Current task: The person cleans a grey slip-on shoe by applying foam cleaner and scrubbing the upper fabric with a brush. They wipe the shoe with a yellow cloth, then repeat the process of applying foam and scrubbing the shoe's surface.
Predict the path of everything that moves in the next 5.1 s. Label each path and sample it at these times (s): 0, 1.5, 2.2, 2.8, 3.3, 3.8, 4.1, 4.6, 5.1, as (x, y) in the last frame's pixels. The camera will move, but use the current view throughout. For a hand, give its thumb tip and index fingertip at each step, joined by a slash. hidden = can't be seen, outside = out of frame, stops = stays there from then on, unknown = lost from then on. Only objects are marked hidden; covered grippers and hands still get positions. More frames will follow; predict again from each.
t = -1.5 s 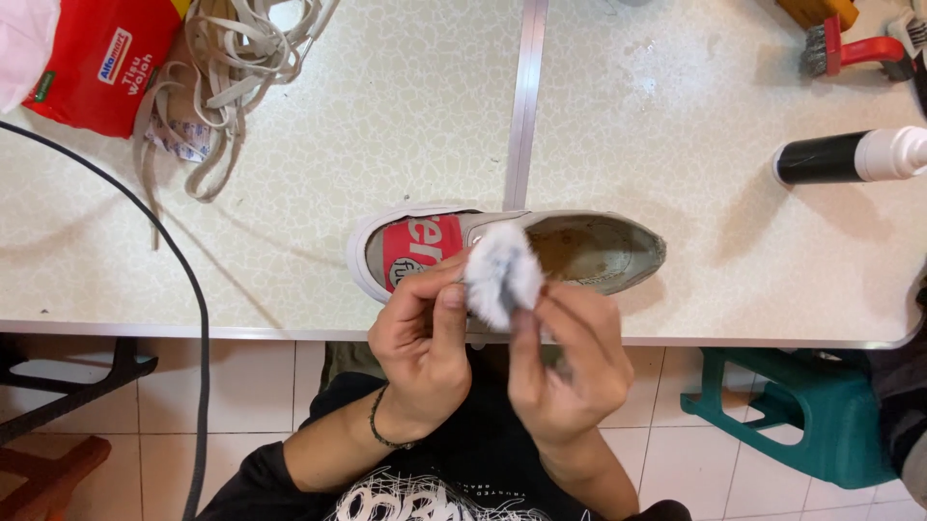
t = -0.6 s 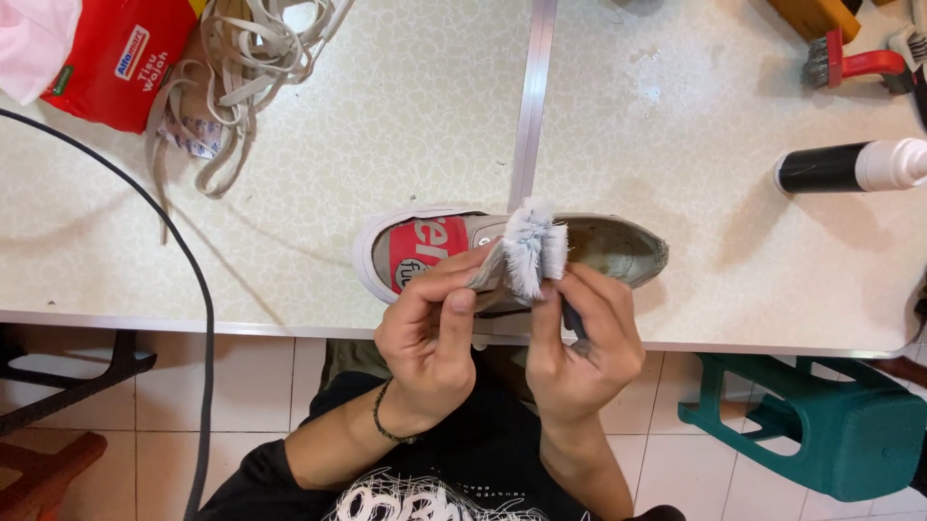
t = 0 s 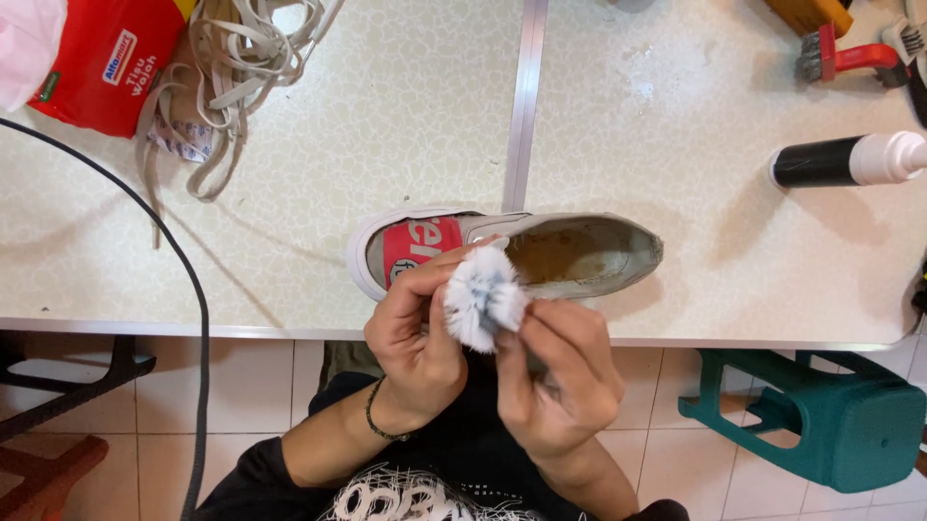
grey slip-on shoe with red print: (521, 255) (494, 248) (488, 248) (530, 253) (529, 248) (530, 246) (491, 251) stops
blue brush with white bristles: (497, 305) (527, 280) (531, 276) (511, 297) (512, 290) (510, 285) (536, 266) (539, 269) (531, 275)
right hand: (519, 314)/(527, 308) (528, 306)/(535, 293) (528, 301)/(534, 287) (529, 302)/(535, 286) (523, 301)/(529, 286) (520, 302)/(525, 292) (527, 295)/(535, 279) (534, 298)/(540, 282) (530, 298)/(533, 287)

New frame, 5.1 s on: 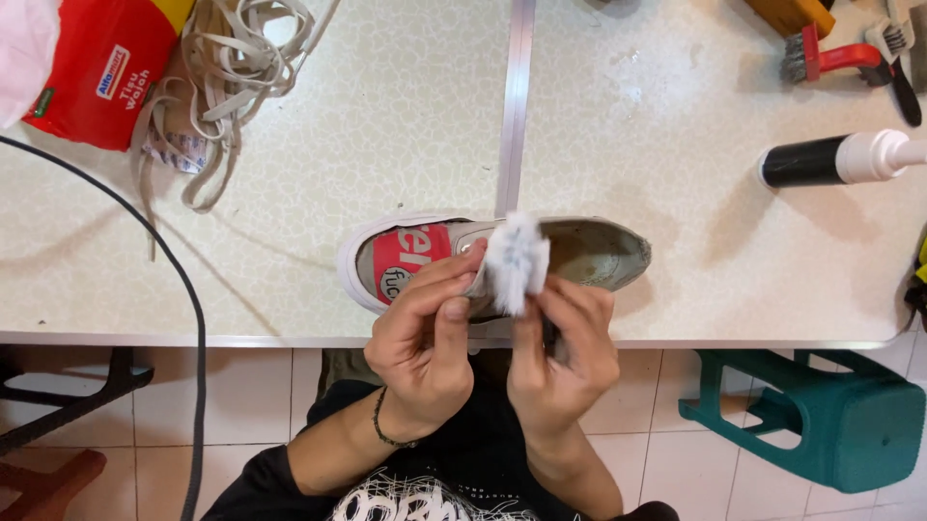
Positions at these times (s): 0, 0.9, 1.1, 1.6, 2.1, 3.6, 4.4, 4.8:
grey slip-on shoe with red print: (485, 253) (484, 257) (477, 250) (483, 256) (484, 252) (499, 236) (479, 243) (525, 236)
blue brush with white bristles: (524, 278) (530, 265) (522, 274) (529, 262) (524, 262) (510, 302) (518, 272) (513, 284)
left hand: (458, 301)/(474, 278) (451, 295)/(467, 275) (450, 297)/(469, 276) (451, 300)/(466, 277) (451, 303)/(467, 282) (450, 293)/(468, 273) (451, 287)/(468, 268) (455, 281)/(472, 264)

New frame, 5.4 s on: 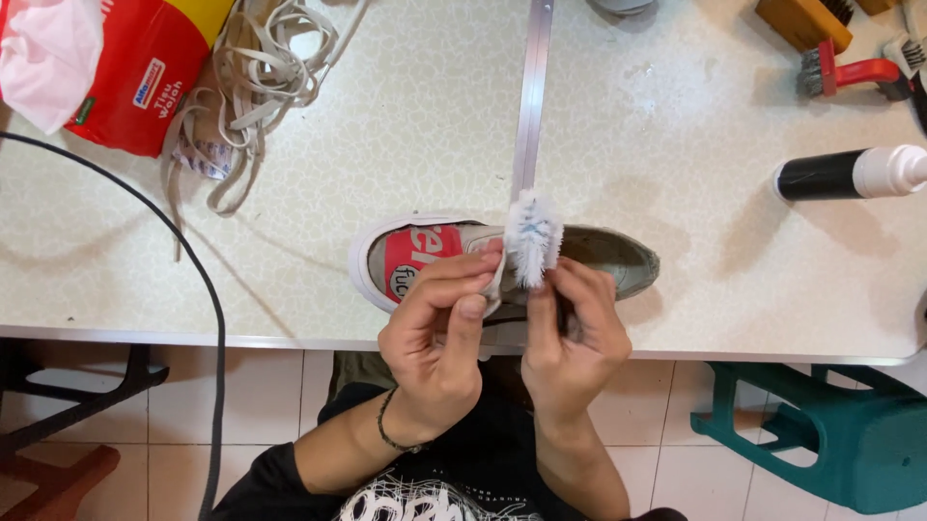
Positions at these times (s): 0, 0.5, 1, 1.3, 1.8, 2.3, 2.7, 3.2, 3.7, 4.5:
grey slip-on shoe with red print: (501, 265) (494, 256) (545, 258) (528, 261) (505, 267) (491, 268) (492, 262) (497, 261) (541, 257) (534, 252)
blue brush with white bristles: (539, 258) (537, 271) (524, 287) (505, 305) (616, 257) (539, 272) (533, 273) (536, 284) (520, 291) (516, 282)
left hand: (468, 298)/(484, 284) (474, 295)/(489, 279) (459, 287)/(478, 275) (452, 286)/(476, 275) (424, 252)/(447, 254) (430, 254)/(456, 254) (462, 283)/(478, 268) (475, 293)/(493, 280) (469, 291)/(485, 277) (462, 282)/(477, 269)
right hand: (531, 294)/(538, 276) (535, 295)/(537, 280) (526, 303)/(532, 289) (516, 314)/(523, 303) (598, 273)/(601, 270) (534, 287)/(539, 279) (528, 305)/(533, 298) (540, 300)/(543, 290) (533, 302)/(537, 290) (528, 310)/(532, 297)

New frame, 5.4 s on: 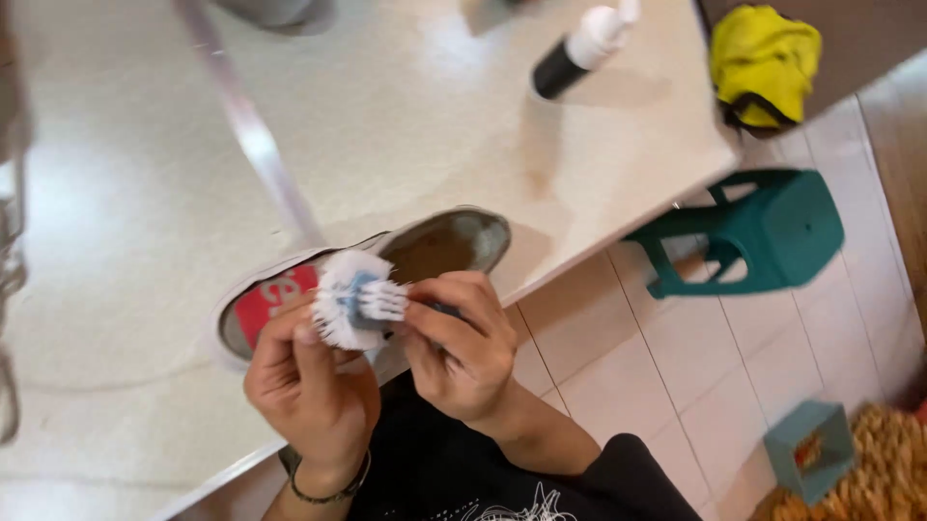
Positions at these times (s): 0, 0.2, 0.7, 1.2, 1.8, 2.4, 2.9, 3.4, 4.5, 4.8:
grey slip-on shoe with red print: (384, 260) (326, 280) (299, 305) (368, 290) (385, 287) (397, 285) (401, 273) (368, 291) (382, 299) (418, 258)
blue brush with white bristles: (380, 301) (307, 326) (266, 360) (332, 333) (359, 344) (372, 335) (364, 314) (393, 275) (400, 276) (374, 290)
left hand: (307, 321)/(328, 312) (244, 346)/(266, 342) (202, 386)/(228, 365) (281, 338)/(302, 312) (325, 314)/(359, 296) (330, 319)/(358, 300) (336, 314)/(355, 293) (328, 313)/(357, 297) (323, 297)/(350, 285) (326, 295)/(352, 283)
right hand: (408, 310)/(405, 304) (349, 336)/(344, 320) (315, 345)/(310, 339) (374, 338)/(378, 330) (417, 328)/(425, 318) (414, 320)/(420, 307) (400, 332)/(409, 318) (420, 297)/(426, 287) (423, 284)/(430, 288) (398, 305)/(407, 316)

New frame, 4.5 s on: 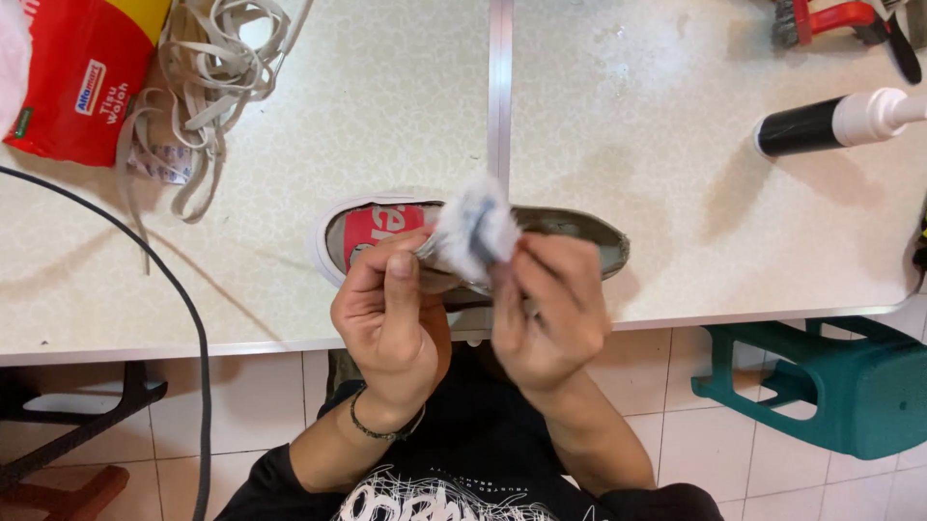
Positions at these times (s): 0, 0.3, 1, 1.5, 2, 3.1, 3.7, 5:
grey slip-on shoe with red print: (452, 265) (498, 229) (438, 257) (443, 248) (448, 251) (429, 252) (447, 301) (462, 239)
blue brush with white bristles: (490, 243) (471, 252) (687, 142) (667, 169) stops
yellow cloth with black trim: hidden hidden hidden hidden (774, 250) (393, 214) (430, 250) hidden
left hand: (394, 253)/(421, 246) (399, 251)/(425, 244) (357, 241)/(385, 227) (356, 222)/(387, 212) (373, 233)/(399, 225) (417, 255)/(436, 253) (373, 227)/(418, 257) (506, 250)/(453, 207)
right hand: (501, 256)/(503, 262) (473, 274)/(477, 286) (683, 159)/(686, 152) unknown

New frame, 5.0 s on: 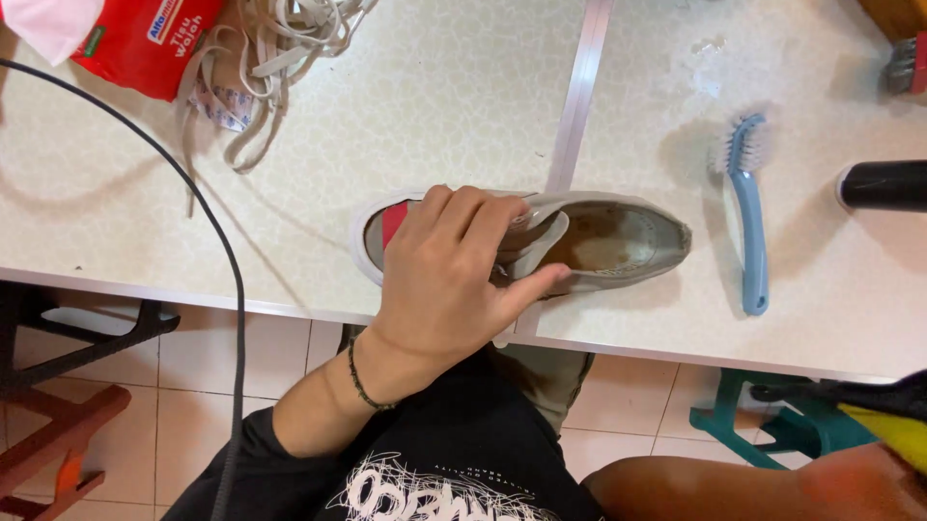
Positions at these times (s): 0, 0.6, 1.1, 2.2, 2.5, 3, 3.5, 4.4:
grey slip-on shoe with red print: (524, 243) (532, 246) (524, 236) (568, 243) (566, 236) (569, 222) (568, 221) (583, 219)
black and white foam pump bottle: (889, 185) (889, 185) (889, 185) (889, 185) (889, 185) (889, 185) (897, 178) (584, 329)
left hand: (569, 263)/(522, 208) (448, 255)/(444, 259) (455, 271)/(447, 274) (528, 272)/(518, 297) (523, 314)/(534, 299) (514, 263)/(535, 255) (524, 293)/(542, 246) (536, 293)/(570, 259)

